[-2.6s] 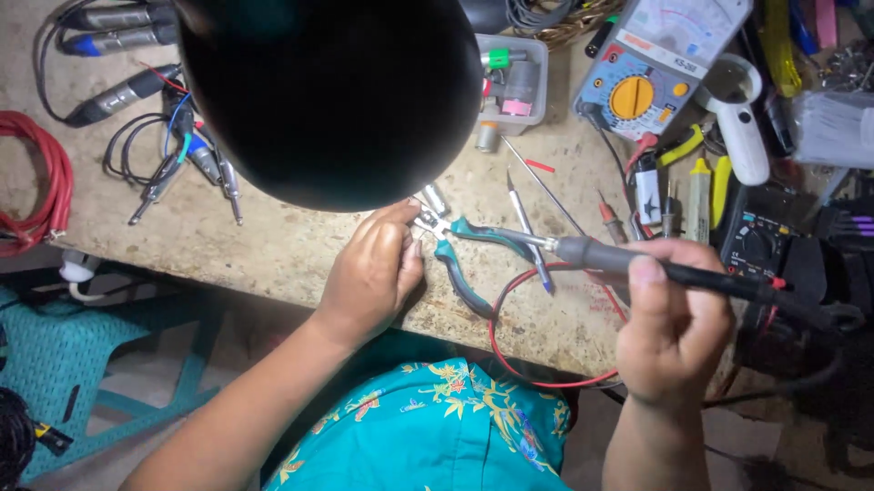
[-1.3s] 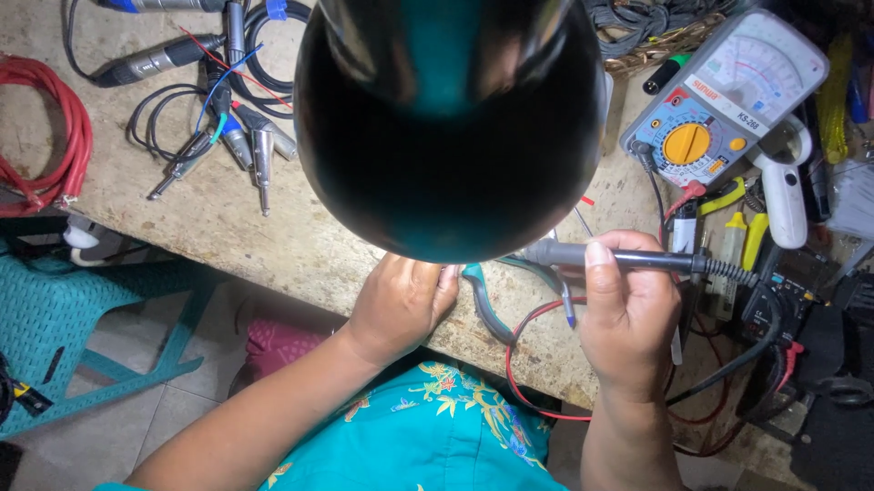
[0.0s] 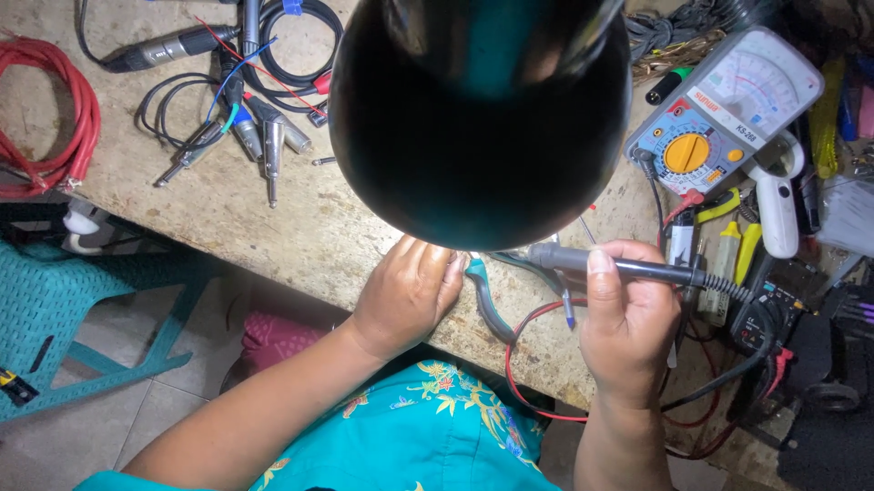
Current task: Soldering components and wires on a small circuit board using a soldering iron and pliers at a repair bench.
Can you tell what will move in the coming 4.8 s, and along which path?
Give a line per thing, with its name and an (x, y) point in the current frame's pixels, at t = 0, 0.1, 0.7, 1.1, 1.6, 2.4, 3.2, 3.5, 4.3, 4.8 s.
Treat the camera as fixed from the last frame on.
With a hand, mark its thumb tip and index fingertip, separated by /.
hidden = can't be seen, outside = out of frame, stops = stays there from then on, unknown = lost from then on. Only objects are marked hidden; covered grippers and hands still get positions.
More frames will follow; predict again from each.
black and grey soldering iron: (601, 263) (601, 263) (595, 274) (592, 279) (586, 284) (586, 283) (584, 289) (586, 288) (598, 273) (733, 418)
left hand: (458, 260)/(455, 251) (459, 262)/(456, 252) (462, 257)/(459, 246) (463, 256)/(459, 239) (461, 256)/(457, 249) (465, 255)/(456, 248) (465, 250)/(448, 261) (465, 251)/(446, 264) stops
right hand: (614, 257)/(597, 261) (616, 256)/(599, 258) (604, 264)/(595, 260) (602, 270)/(594, 263) (578, 282)/(578, 270) (584, 282)/(583, 270) (575, 289)/(577, 274) (580, 286)/(581, 274) (606, 266)/(589, 267) (749, 468)/(766, 425)

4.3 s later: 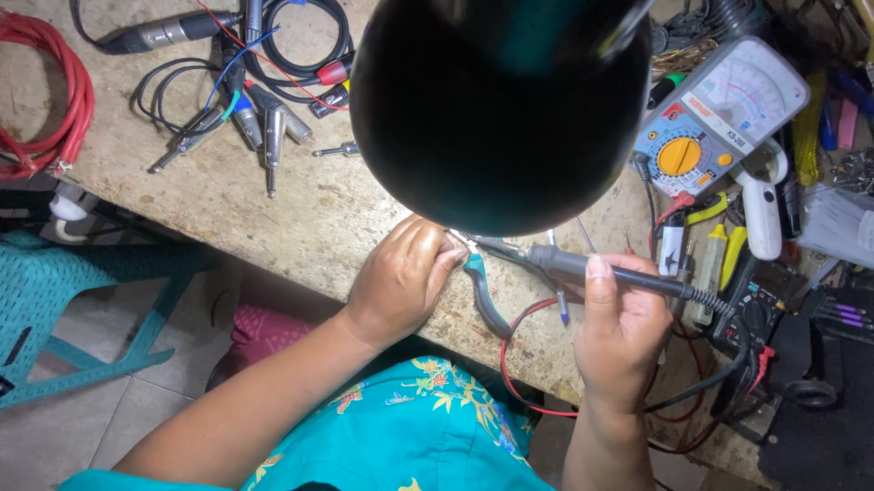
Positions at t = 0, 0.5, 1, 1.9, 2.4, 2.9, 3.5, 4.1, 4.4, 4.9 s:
black and grey soldering iron: (595, 269) (724, 408) (625, 330) (527, 276) (639, 325) (578, 322) (582, 309) (589, 301) (581, 310) (579, 314)
left hand: (463, 249)/(444, 259) (458, 257)/(439, 258) (469, 275)/(451, 268) (462, 271)/(448, 270) (466, 262)/(454, 261) (467, 255)/(459, 248) (467, 252)/(465, 237) (463, 252)/(454, 252) stops
right hand: (603, 261)/(587, 263) (739, 455)/(754, 415) (601, 350)/(595, 331) (480, 279)/(494, 276) (623, 336)/(627, 297) (558, 317)/(571, 301) (554, 307)/(567, 288) (563, 294)/(572, 278) (551, 312)/(565, 287) (551, 311)/(566, 291)

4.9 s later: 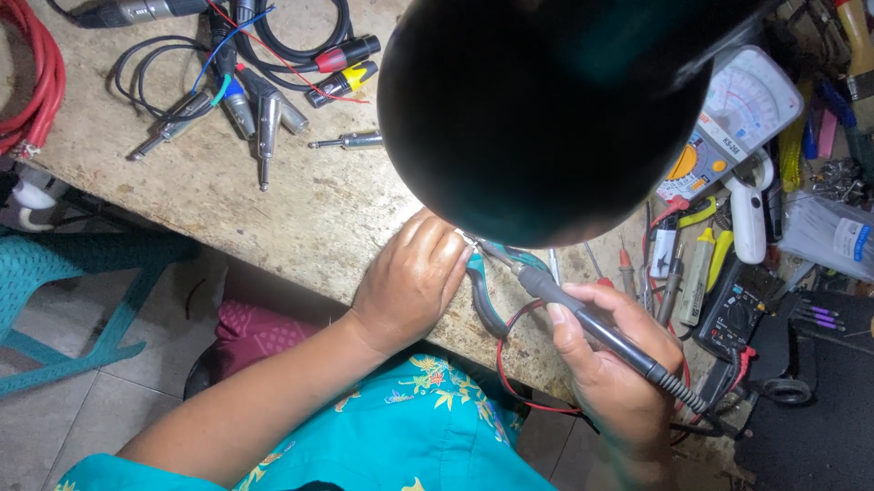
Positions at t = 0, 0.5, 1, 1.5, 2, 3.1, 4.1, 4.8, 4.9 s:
black and grey soldering iron: (582, 315) (575, 323) (571, 324) (566, 330) (568, 329) (568, 329) (567, 328) (737, 439) (692, 395)
right hand: (554, 312)/(569, 292) (548, 320)/(562, 298) (546, 321)/(560, 300) (544, 323)/(556, 305) (545, 323)/(558, 305) (547, 321)/(560, 302) (546, 323)/(559, 303) (736, 435)/(756, 422) (678, 392)/(682, 373)

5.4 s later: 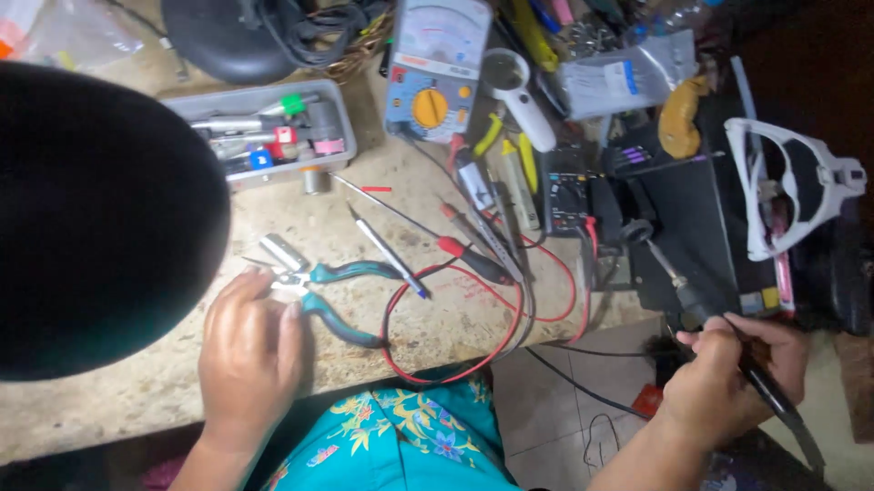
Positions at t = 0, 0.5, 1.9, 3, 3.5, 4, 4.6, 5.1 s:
black and grey soldering iron: (721, 334) (666, 257) (637, 250) stops
white pen-shaped knife with blue end: (389, 254) (389, 254) (412, 253) (391, 277) (386, 276) (391, 275) (374, 312) (365, 318)
left hand: (292, 308)/(279, 310) (290, 315)/(277, 323) (242, 262)/(230, 267) (257, 267)/(250, 270) (266, 268)/(258, 269) (274, 275)/(268, 276) (279, 284)/(275, 283) (285, 287)/(281, 286)
right hand: (720, 333)/(731, 320) (666, 250)/(676, 242) (408, 248)/(388, 238) (346, 280)/(346, 269) (333, 287)/(332, 275) (337, 287)/(335, 274) (334, 295)/(324, 299) (324, 302)/(314, 305)

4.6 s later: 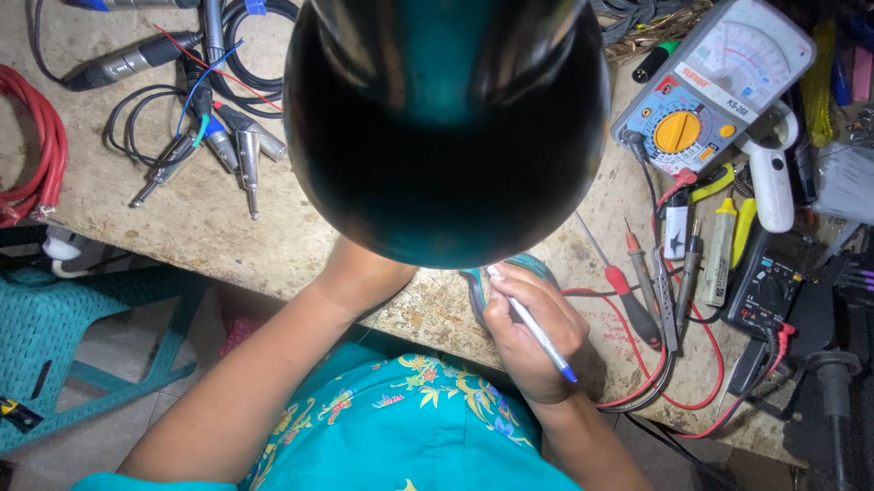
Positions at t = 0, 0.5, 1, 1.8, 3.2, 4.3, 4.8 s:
teal-handled needle-nose pliers: (475, 273) (475, 273) (475, 273) (475, 273) (465, 255) (451, 285) (462, 275)
white pen-shaped knife with blue end: (529, 321) (519, 323) (547, 303) (586, 315) (575, 244) stops
small metal connector: hidden hidden hidden (462, 244) (460, 234) (478, 242) (473, 265)
left hand: (439, 243)/(437, 241) (441, 248)/(439, 246) (443, 251)/(442, 250) (444, 246)/(450, 234) (442, 233)/(438, 220) (460, 257)/(469, 240) (456, 272)/(473, 248)
right hand: (498, 285)/(492, 285) (487, 286)/(481, 287) (512, 283)/(513, 274) (563, 270)/(564, 257) (490, 261)/(491, 240) (490, 291)/(485, 274) (472, 284)/(472, 240)

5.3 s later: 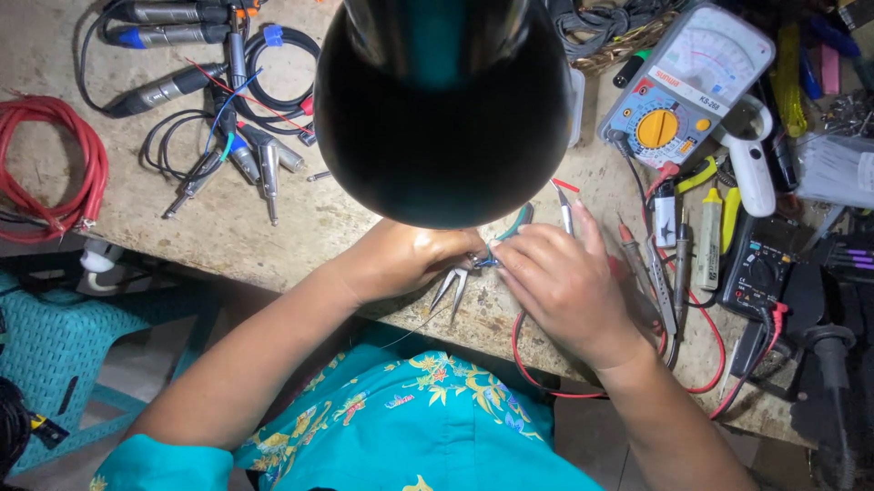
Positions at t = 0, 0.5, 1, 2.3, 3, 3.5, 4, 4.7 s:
black and grey soldering iron: (836, 375) (836, 375) (836, 375) (836, 375) (836, 375) (836, 375) (857, 394) outside
teal-handled needle-nose pliers: (467, 262) (465, 246) (465, 240) (462, 235) (462, 227) stops
small metal connector: (483, 259) (481, 240) (493, 233) (481, 222) (474, 217) stops
thin solder wire: (414, 330) (413, 322) (414, 322) (404, 323) (476, 318) (430, 334) (386, 349) (385, 347)
left hand: (468, 264)/(486, 245) (464, 247)/(474, 231) (472, 239)/(479, 220) (459, 241)/(465, 225) (472, 335)/(472, 315) (448, 245)/(450, 239) (425, 251)/(421, 247) (427, 250)/(421, 246)
right hand: (499, 270)/(496, 248) (489, 245)/(481, 221) (492, 242)/(494, 211) (496, 258)/(493, 242) (488, 328)/(483, 320) (590, 318)/(597, 300) (869, 417)/(870, 401) outside/(836, 481)

